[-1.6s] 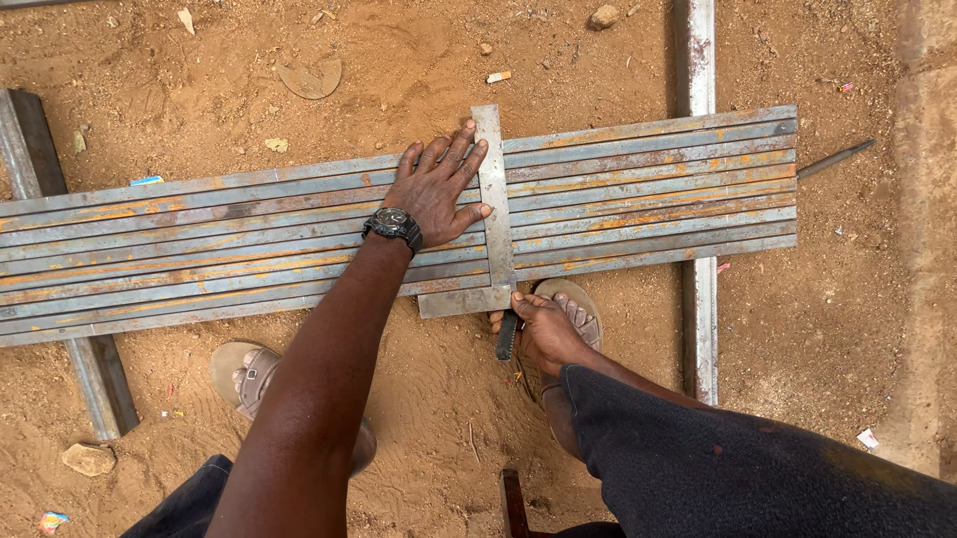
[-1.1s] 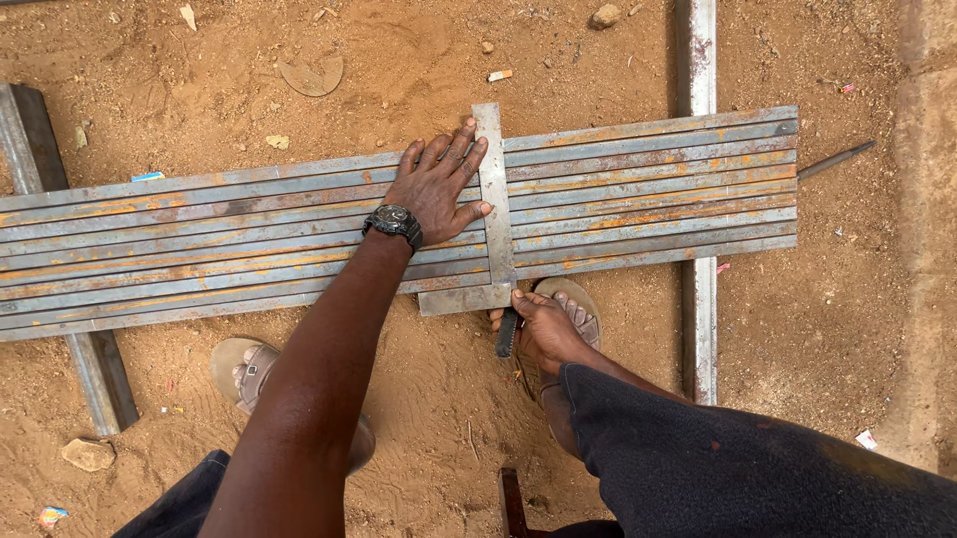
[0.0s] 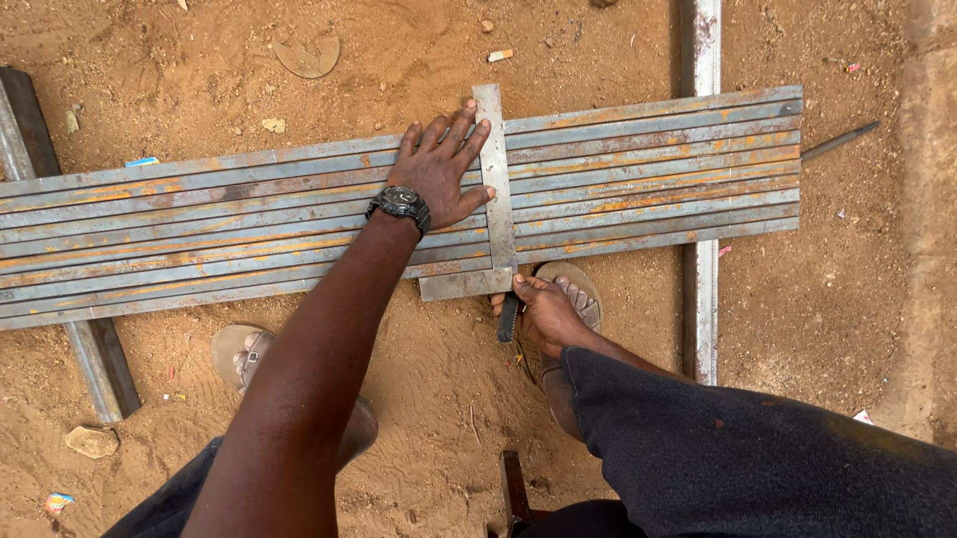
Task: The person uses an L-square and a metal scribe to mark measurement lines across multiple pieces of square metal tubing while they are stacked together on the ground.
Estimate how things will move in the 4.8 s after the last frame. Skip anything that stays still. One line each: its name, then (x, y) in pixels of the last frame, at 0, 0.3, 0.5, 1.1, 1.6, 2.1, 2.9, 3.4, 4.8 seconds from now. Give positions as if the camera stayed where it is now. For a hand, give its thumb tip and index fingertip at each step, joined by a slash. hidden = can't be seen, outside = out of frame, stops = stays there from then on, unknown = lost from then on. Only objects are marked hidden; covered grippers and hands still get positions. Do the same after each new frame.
dark saw-blade scribe: (508, 312) (505, 313) (504, 313) (504, 312) (505, 312) (506, 314) (504, 311) (502, 309) (511, 209)
left hand: (493, 194)/(485, 124) (495, 235)/(480, 124) (493, 235)/(479, 122) (493, 236)/(478, 124) (496, 235)/(479, 124) (494, 233)/(479, 124) (491, 231)/(478, 121) (485, 230)/(470, 118) (483, 225)/(474, 109)
right hand: (520, 278)/(501, 290) (514, 276)/(497, 286) (513, 275)/(496, 287) (513, 277)/(496, 286) (513, 277)/(497, 286) (513, 279)/(497, 287) (512, 275)/(495, 284) (509, 275)/(494, 283) (511, 199)/(502, 162)

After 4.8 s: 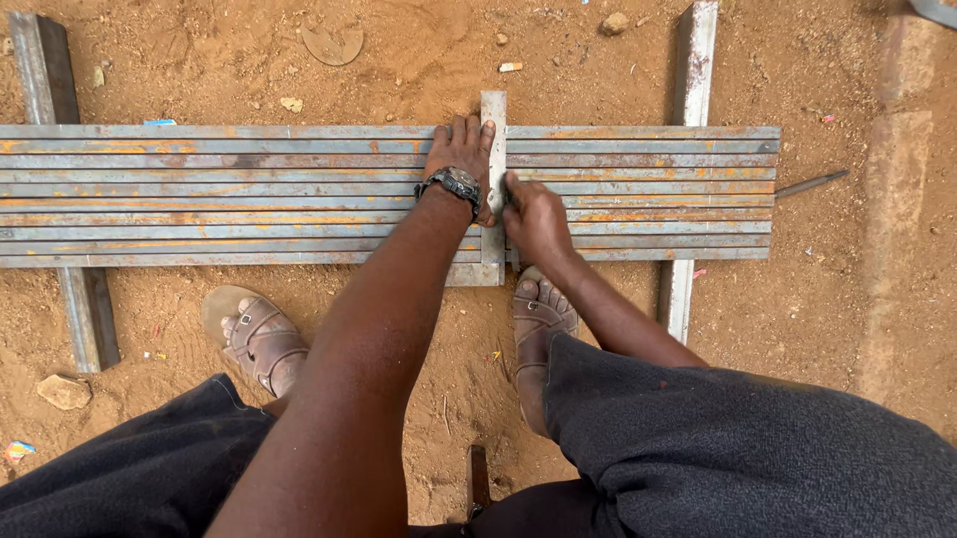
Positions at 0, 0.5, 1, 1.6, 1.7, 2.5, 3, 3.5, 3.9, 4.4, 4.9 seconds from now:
dark saw-blade scribe: (511, 217) (520, 171) (516, 267) (512, 191) (514, 216) (515, 220) (528, 219) (523, 284) (522, 280) (520, 285) (524, 179)
right hand: (513, 207)/(509, 172) (516, 171)/(518, 131) (515, 265)/(509, 228) (511, 180)/(510, 147) (510, 205)/(508, 175) (516, 206)/(513, 175) (525, 208)/(524, 171) (522, 275)/(518, 240) (516, 274)/(515, 236) (519, 276)/(518, 238) (521, 177)/(529, 135)

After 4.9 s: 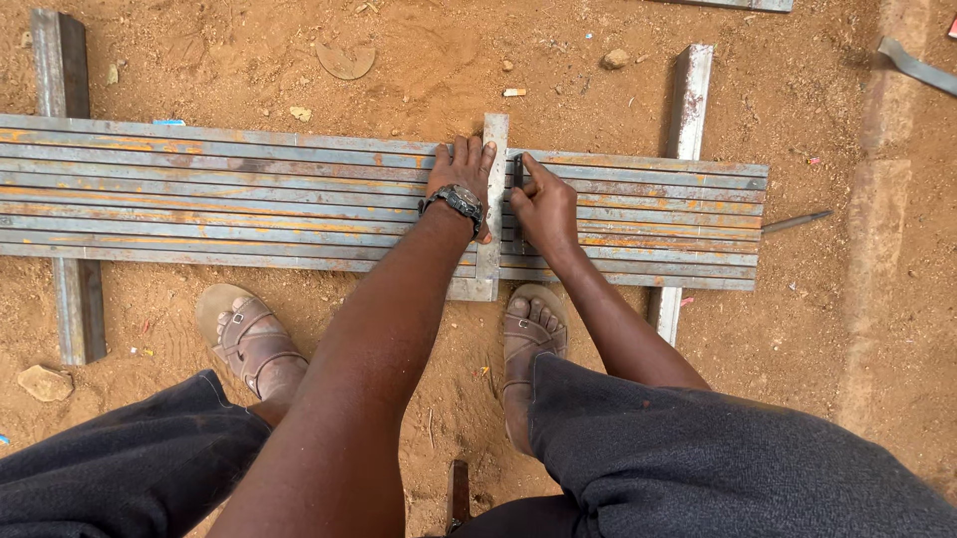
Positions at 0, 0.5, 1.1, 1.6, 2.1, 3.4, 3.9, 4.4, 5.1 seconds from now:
steel L-square: (493, 223) (491, 220) (492, 221) (491, 224) (492, 220) (491, 219) (495, 215) (494, 222) (482, 242)
dark saw-blade scribe: (517, 197) (516, 262) (515, 257) (520, 191) (511, 224) (509, 294) (514, 287) (565, 298) (574, 343)
left hand: (483, 244)/(490, 141) (479, 245)/(487, 139) (482, 243)/(488, 137) (481, 246)/(485, 142) (481, 243)/(489, 139) (480, 245)/(487, 136) (480, 240)/(488, 133) (484, 242)/(486, 150) (466, 320)/(458, 296)
right hand: (515, 195)/(525, 156) (518, 244)/(513, 211) (518, 267)/(510, 235) (514, 188)/(527, 157) (510, 204)/(506, 187) (513, 272)/(513, 252) (508, 273)/(508, 253) (563, 276)/(573, 253) (569, 339)/(578, 313)

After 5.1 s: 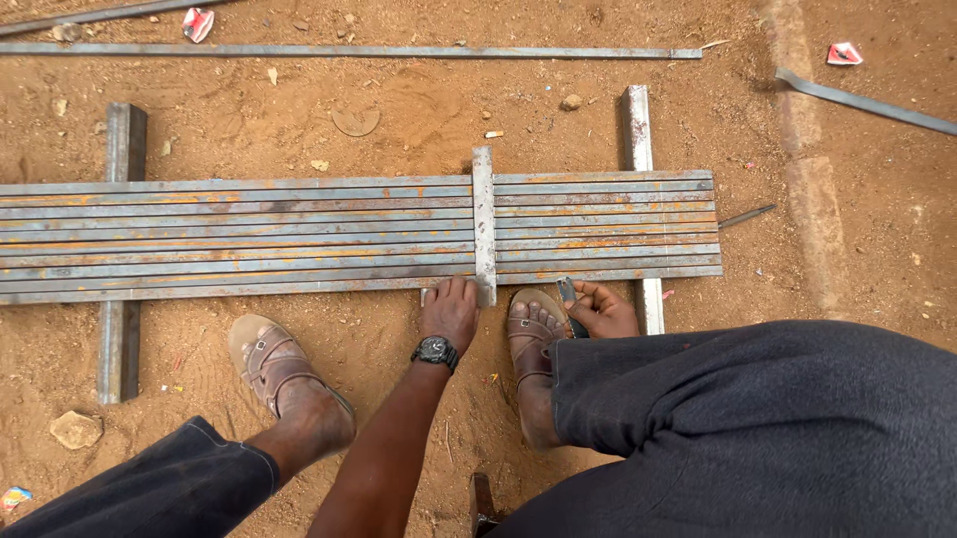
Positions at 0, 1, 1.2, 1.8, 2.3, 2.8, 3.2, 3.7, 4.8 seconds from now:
steel L-square: (484, 239) (122, 324) (237, 273) (351, 253) (360, 198) (375, 202) (379, 203) (372, 196) (375, 195)
dark saw-blade scribe: (573, 309) (395, 413) (427, 393) (431, 243) (402, 307) (388, 295) stops
left hand: (477, 310)/(468, 287) (273, 353)/(214, 345) (309, 356)/(289, 331) (327, 340)/(341, 324) (336, 280)/(350, 254) (350, 280)/(363, 256) (362, 207)/(367, 164) (368, 193)/(374, 137) (370, 193)/(375, 137)
right hand: (568, 304)/(572, 285) (505, 473)/(485, 462) (513, 427)/(495, 421) (435, 262)/(430, 249) (375, 296)/(382, 292) (375, 267)/(373, 268) stops

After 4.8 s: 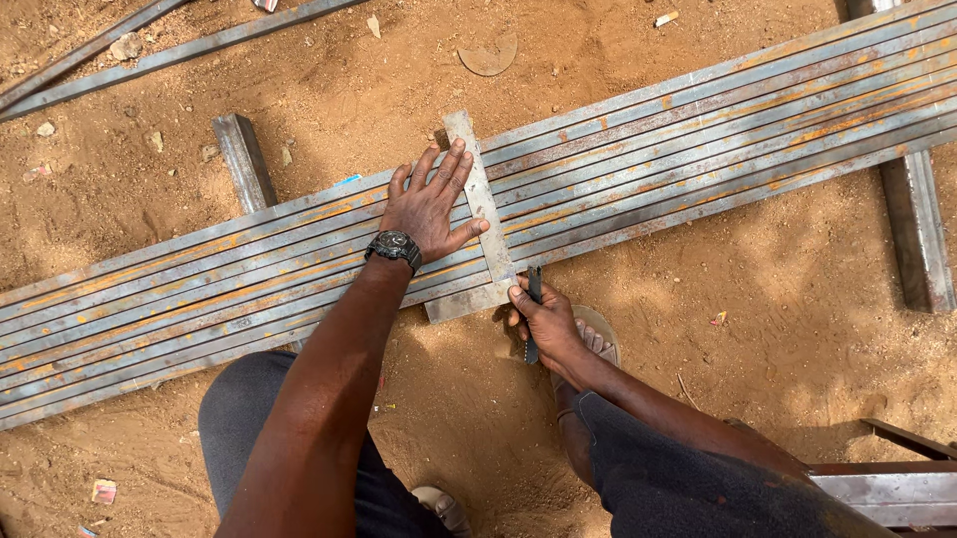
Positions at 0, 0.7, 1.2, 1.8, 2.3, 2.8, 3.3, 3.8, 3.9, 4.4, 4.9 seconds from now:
dark saw-blade scribe: (534, 312) (532, 313) (532, 315) (530, 314) (534, 314) (536, 305) (507, 213) (492, 213) (501, 232) (532, 256) (500, 231)
left hand: (486, 224)/(466, 157) (484, 225)/(464, 157) (490, 251)/(465, 159) (489, 252)/(462, 155) (490, 251)/(462, 153) (487, 250)/(460, 154) (481, 257)/(448, 163) (483, 258)/(452, 165) (486, 256)/(454, 163) (487, 262)/(454, 170) (489, 263)/(459, 172)
right hand: (513, 292)/(509, 280) (513, 293)/(513, 279) (513, 296)/(509, 285) (511, 294)/(506, 287) (514, 294)/(508, 282) (510, 295)/(507, 292) (493, 200)/(494, 174) (486, 202)/(478, 173) (498, 222)/(487, 193) (519, 243)/(514, 209) (495, 218)/(484, 186)

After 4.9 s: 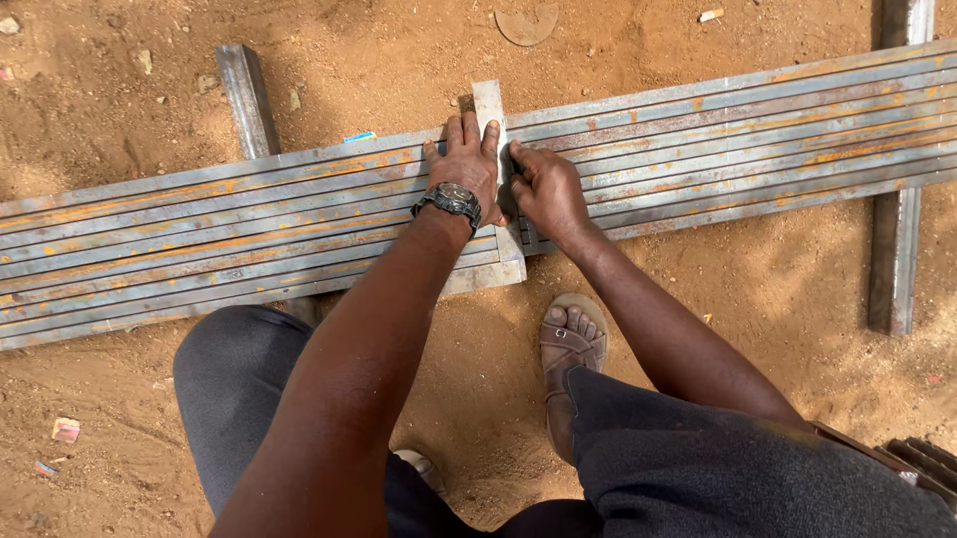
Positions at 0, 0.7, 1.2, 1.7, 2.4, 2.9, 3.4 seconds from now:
dark saw-blade scribe: (519, 194) (550, 217) (530, 226) (553, 235) (537, 267) (541, 183) (531, 224)
right hand: (515, 180)/(512, 144) (544, 204)/(542, 169) (527, 215)/(522, 182) (546, 221)/(544, 192) (537, 266)/(533, 232) (534, 173)/(538, 135) (527, 218)/(526, 194)

